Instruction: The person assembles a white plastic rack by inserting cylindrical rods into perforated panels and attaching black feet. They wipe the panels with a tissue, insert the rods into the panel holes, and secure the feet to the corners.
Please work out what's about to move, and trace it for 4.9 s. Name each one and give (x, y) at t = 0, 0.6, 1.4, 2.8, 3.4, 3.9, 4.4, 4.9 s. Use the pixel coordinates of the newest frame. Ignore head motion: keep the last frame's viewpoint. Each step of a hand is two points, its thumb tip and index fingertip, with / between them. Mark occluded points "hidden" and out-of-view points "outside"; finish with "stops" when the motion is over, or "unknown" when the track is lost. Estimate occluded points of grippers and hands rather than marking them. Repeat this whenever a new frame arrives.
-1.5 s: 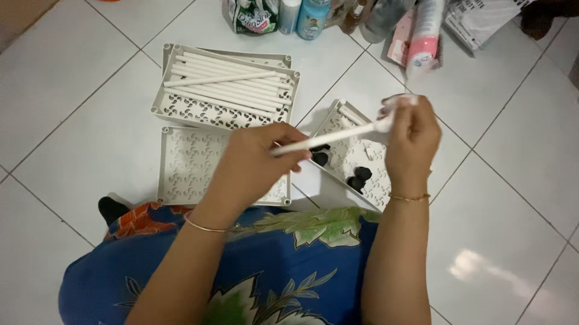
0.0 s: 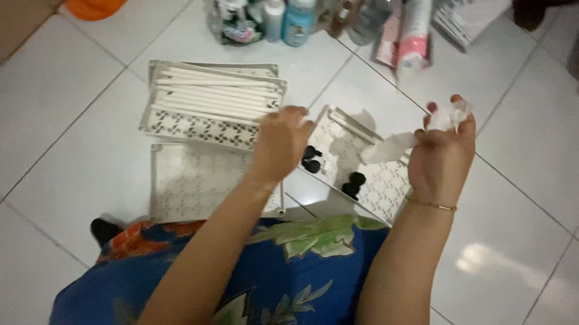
white tissue: (434, 126) (434, 108) (273, 137) (286, 170) (394, 129) (406, 126) (414, 115) (276, 172)
white plastic rod: (362, 134) (421, 131) hidden hidden hidden hidden hidden hidden
small white plastic hook: hidden hidden hidden hidden hidden hidden (349, 152) (267, 163)
left hand: (302, 135)/(309, 123) (337, 131)/(345, 129) (252, 153)/(256, 136) (173, 119)/(197, 91) (277, 144)/(299, 133) (306, 156)/(311, 148) (346, 161)/(341, 160) (265, 168)/(281, 157)
right hand: (424, 134)/(451, 95) (437, 117)/(423, 122) (271, 158)/(262, 131) (297, 157)/(286, 163) (400, 109)/(385, 114) (415, 119)/(419, 91) (438, 115)/(438, 97) (286, 172)/(277, 156)

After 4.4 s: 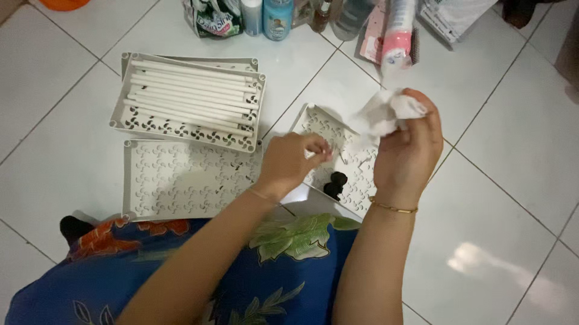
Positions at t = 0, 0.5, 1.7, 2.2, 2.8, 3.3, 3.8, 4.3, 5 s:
white tissue: (389, 112) (249, 171) (286, 155) (345, 124) (394, 125) (409, 131) (408, 117) (274, 158) (278, 154)
small white plastic hook: (331, 150) (239, 162) (283, 190) hidden hidden hidden hidden hidden hidden
small white plastic hook: (345, 159) (345, 159) (345, 159) (345, 159) (345, 159) (353, 142) (363, 122) (331, 134) (263, 158)
left hand: (328, 159)/(324, 158) (239, 167)/(256, 156) (277, 201)/(267, 192) (224, 129)/(220, 132) (222, 135)/(214, 125) (344, 153)/(348, 150) (357, 128)/(356, 126) (260, 172)/(266, 159) (267, 179)/(258, 161)
right hand: (412, 111)/(411, 93) (256, 169)/(248, 154) (288, 154)/(277, 149) (359, 124)/(358, 105) (405, 124)/(404, 104) (427, 128)/(426, 109) (421, 119)/(420, 106) (278, 168)/(268, 148) (287, 135)/(282, 142)

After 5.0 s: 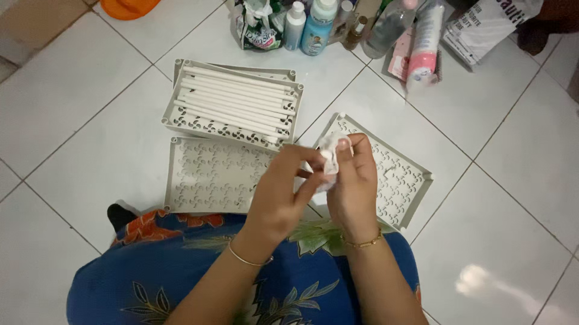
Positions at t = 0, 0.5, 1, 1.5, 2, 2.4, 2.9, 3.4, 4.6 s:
white tissue: (333, 155) (333, 137) (400, 146) (438, 173) (476, 138) (452, 132) (342, 158) (344, 154) hidden
small white plastic hook: (324, 157) (292, 155) hidden hidden hidden hidden hidden hidden hidden
small white plastic hook: (389, 172) (389, 172) (399, 164) (410, 155) (424, 145) (440, 140) (341, 163) (336, 153) hidden
left hand: (328, 176)/(320, 159) (306, 151)/(305, 146) (277, 137)/(277, 125) (394, 166)/(403, 159) (441, 146)/(441, 140) (448, 147)/(440, 130) (338, 165)/(334, 161) (334, 155)/(332, 149) (322, 164)/(325, 149)
right hand: (344, 138)/(337, 145) (348, 128)/(344, 131) (409, 142)/(399, 128) (447, 167)/(445, 165) (492, 132)/(481, 122) (463, 133)/(446, 122) (351, 138)/(345, 128) (364, 124)/(348, 148) (351, 191)/(367, 169)

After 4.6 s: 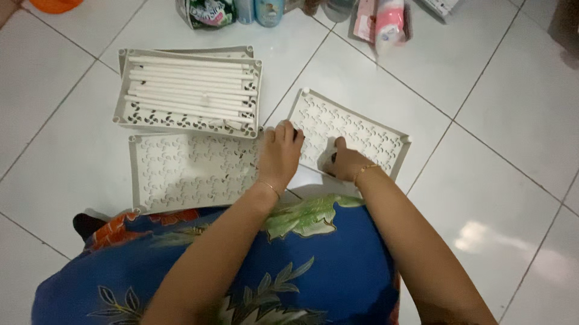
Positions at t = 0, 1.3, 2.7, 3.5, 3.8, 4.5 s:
white perforated tray panel: (348, 140) (348, 140) (333, 149) (260, 202) outside outside
black caster wheel: (295, 135) hidden (131, 101) stops
black caster wheel: hidden hidden (214, 105) (206, 128) stops
black caster wheel: (335, 158) (322, 158) (224, 83) stops
black caster wheel: hidden (315, 170) (231, 127) stops
left hand: (292, 146)/(293, 130) (297, 169)/(316, 150) (215, 115)/(222, 97) (173, 252)/(243, 186) outside/(205, 279) outside
right hand: (326, 170)/(341, 146) (318, 167)/(325, 150) (281, 114)/(286, 106) (269, 320)/(270, 310) outside outside

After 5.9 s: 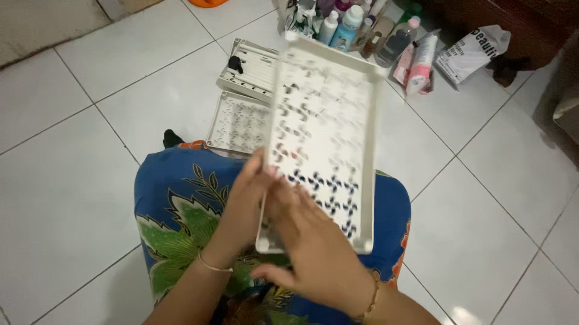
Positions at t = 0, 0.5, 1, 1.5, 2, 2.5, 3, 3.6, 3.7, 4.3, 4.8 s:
white tissue: hidden (321, 207) (346, 221) (377, 226) (410, 225) (347, 178) (366, 183) (384, 179) (390, 182) (405, 197) (402, 202)
white perforated tray panel: (320, 144) (309, 137) (319, 146) (324, 145) (370, 129) (403, 166) (387, 134) (294, 105) (305, 102) (370, 158) (352, 146)
left hand: (274, 172)/(284, 151) (278, 154)/(273, 127) (332, 182)/(285, 117) (346, 191)/(311, 124) (373, 234)/(358, 146) (326, 169)/(309, 123) (332, 188)/(319, 129) (350, 179)/(361, 158) (350, 180)/(351, 178) (340, 198)/(345, 130) (341, 189)/(344, 120)
right hand: (255, 259)/(270, 193) (310, 237)/(309, 223) (321, 232)/(341, 210) (339, 236)/(368, 217) (377, 205)/(431, 204) (346, 199)/(362, 147) (361, 193)/(374, 148) (361, 173)/(373, 141) (370, 172)/(375, 141) (379, 178)/(405, 175) (352, 186)/(386, 176)

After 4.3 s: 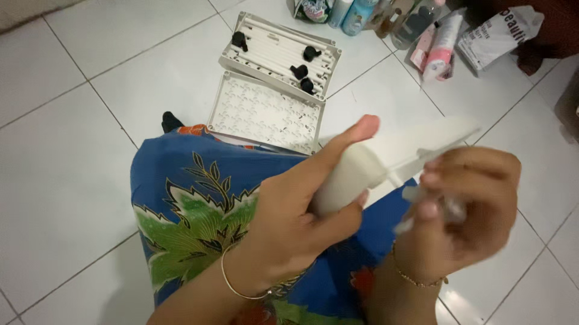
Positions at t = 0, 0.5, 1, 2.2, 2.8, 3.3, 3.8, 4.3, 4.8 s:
white tissue: (432, 206) (428, 210) (395, 167) (405, 186) (401, 175) (347, 141) (305, 177) (378, 181) (405, 150)
white perforated tray panel: (394, 158) (374, 144) (353, 141) (354, 143) (350, 145) (332, 139) (349, 151) (302, 134) (339, 155)
left hand: (356, 203)/(364, 123) (358, 193)/(370, 117) (351, 178)/(343, 98) (360, 183)/(345, 114) (351, 179)/(343, 112) (270, 136)/(264, 98) (254, 118)/(269, 96) (200, 73)/(220, 80) (306, 182)/(297, 165)
right hand: (402, 182)/(434, 180) (369, 188)/(411, 179) (379, 166)/(400, 168) (382, 157)/(381, 141) (386, 153)/(380, 139) (343, 132)/(369, 96) (282, 189)/(319, 119) (360, 208)/(382, 199) (407, 137)/(398, 133)

